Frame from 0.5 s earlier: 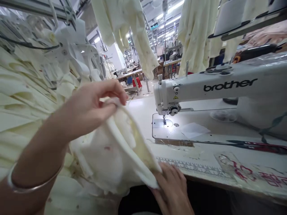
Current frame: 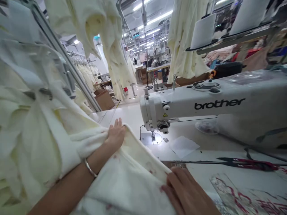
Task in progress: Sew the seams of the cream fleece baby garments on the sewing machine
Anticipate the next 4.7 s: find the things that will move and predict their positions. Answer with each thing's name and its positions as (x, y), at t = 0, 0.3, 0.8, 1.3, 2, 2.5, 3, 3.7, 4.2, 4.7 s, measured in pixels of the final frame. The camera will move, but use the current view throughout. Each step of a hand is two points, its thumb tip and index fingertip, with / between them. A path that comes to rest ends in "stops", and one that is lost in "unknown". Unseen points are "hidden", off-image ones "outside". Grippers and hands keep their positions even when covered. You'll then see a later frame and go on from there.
cream fleece baby garment with pink prints: (103, 170) (102, 152) (98, 150) (103, 147) (106, 151) (107, 147) (108, 146) (108, 141) (107, 142) (103, 143)
left hand: (120, 131)/(123, 129) (122, 127)/(127, 128) (136, 173)/(134, 165) (138, 177)/(130, 175) (164, 172)/(158, 162) (159, 163)/(156, 166) (158, 157)/(156, 161) (151, 137)/(149, 139) (151, 136)/(149, 137) (151, 134)/(149, 135)
right hand: (171, 182)/(169, 185) (155, 172)/(153, 168) (163, 191)/(157, 186) (166, 199)/(155, 192) (170, 166)/(174, 167) (167, 165)/(167, 159) (166, 160)/(167, 163) (161, 137)/(164, 136) unknown

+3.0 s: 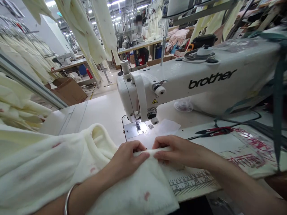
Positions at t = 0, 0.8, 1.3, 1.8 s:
cream fleece baby garment with pink prints: (78, 164) (79, 154) (78, 154) (74, 156)
left hand: (148, 152)/(146, 156) (135, 129)/(133, 131) (135, 128)/(133, 129) (134, 125)/(133, 126)
right hand: (157, 154)/(159, 156) (146, 127)/(150, 126) unknown

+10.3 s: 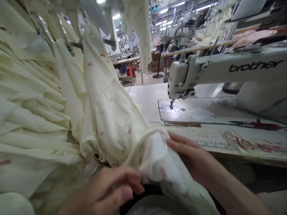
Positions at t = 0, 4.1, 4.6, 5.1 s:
cream fleece baby garment with pink prints: (130, 137) (136, 100) (140, 105) (141, 107)
left hand: (137, 188)/(145, 184) (180, 119)/(175, 121) (182, 115)/(175, 119) (188, 124)/(185, 120)
right hand: (166, 142)/(155, 138) (198, 126)/(192, 124) (205, 117)/(204, 119) (203, 120)/(200, 118)

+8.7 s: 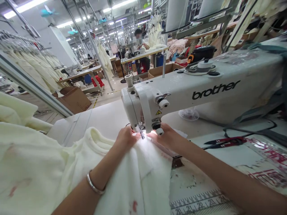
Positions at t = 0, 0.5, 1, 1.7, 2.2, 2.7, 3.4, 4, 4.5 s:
cream fleece baby garment with pink prints: (81, 170) (81, 166) (85, 165) (79, 161) (76, 162) outside outside outside (86, 174)
left hand: (138, 134)/(137, 136) (138, 135)/(137, 136) (137, 135)/(137, 136) (132, 131)/(135, 129) (131, 130)/(132, 131) outside (148, 202)/(149, 196) (190, 206)/(183, 199) (158, 159)/(157, 157)

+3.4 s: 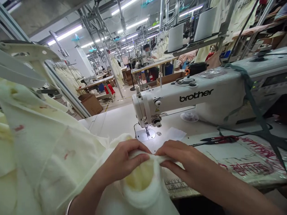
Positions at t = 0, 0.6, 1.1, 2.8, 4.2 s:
cream fleece baby garment with pink prints: (83, 164) (104, 156) (109, 147) (106, 147) (86, 159)
left hand: (147, 156)/(149, 156) (173, 164)/(171, 163) (158, 144)/(158, 144) (145, 132)/(146, 132) (145, 162)/(144, 153)
right hand: (165, 158)/(158, 161) (188, 165)/(182, 168) (169, 148)/(166, 149) (155, 133)/(155, 135) (153, 161)/(158, 166)

